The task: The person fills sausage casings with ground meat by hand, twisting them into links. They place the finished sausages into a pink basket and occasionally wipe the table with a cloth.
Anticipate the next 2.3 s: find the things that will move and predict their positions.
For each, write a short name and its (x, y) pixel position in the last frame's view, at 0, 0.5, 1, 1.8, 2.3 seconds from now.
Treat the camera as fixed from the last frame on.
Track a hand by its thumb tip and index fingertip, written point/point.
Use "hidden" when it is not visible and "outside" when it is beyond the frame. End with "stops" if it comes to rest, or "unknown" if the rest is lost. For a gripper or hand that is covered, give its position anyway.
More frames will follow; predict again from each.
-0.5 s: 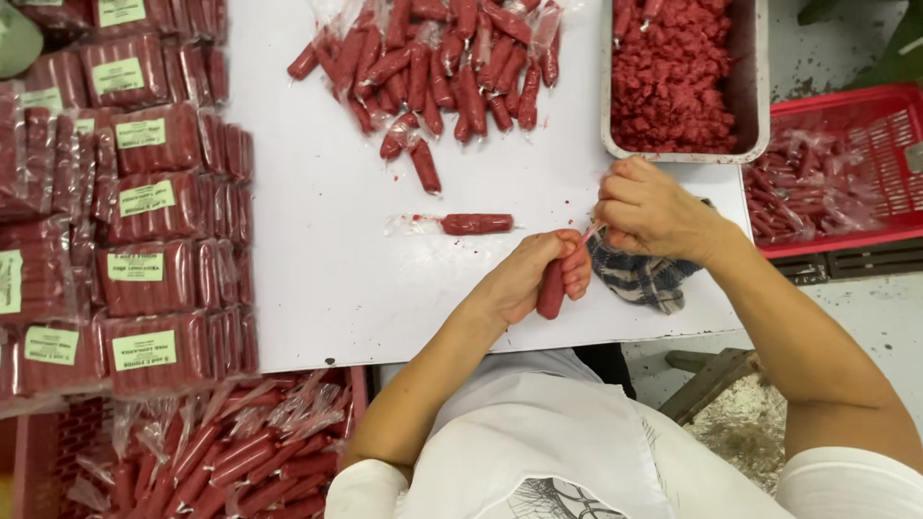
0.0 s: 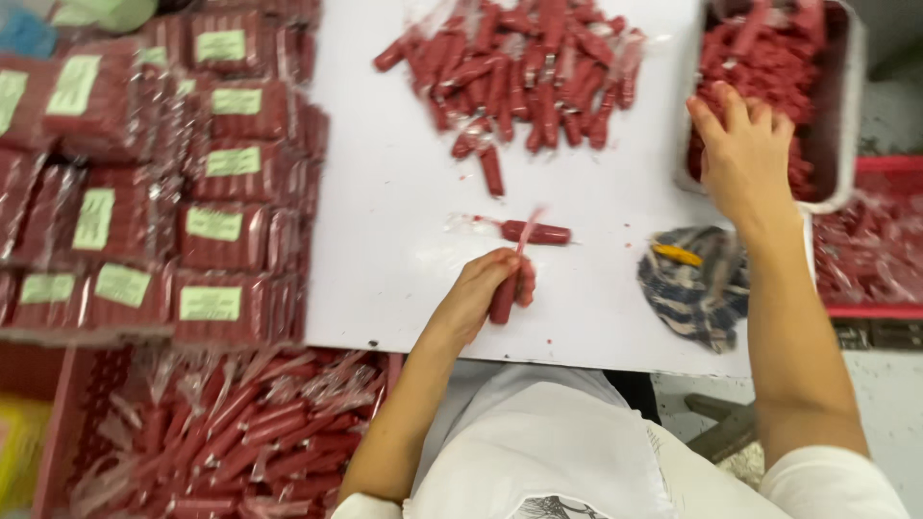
red sausage in clear casing: (503, 296) (522, 316) (543, 265) (521, 276) (567, 264)
left hand: (517, 260)/(528, 273) (497, 298)/(494, 285) (543, 269)/(538, 264) (515, 274)/(514, 274) (559, 270)/(560, 273)
right hand: (718, 149)/(696, 101) (513, 280)/(506, 273) (548, 260)/(545, 267) (529, 273)/(520, 268) (571, 244)/(569, 247)

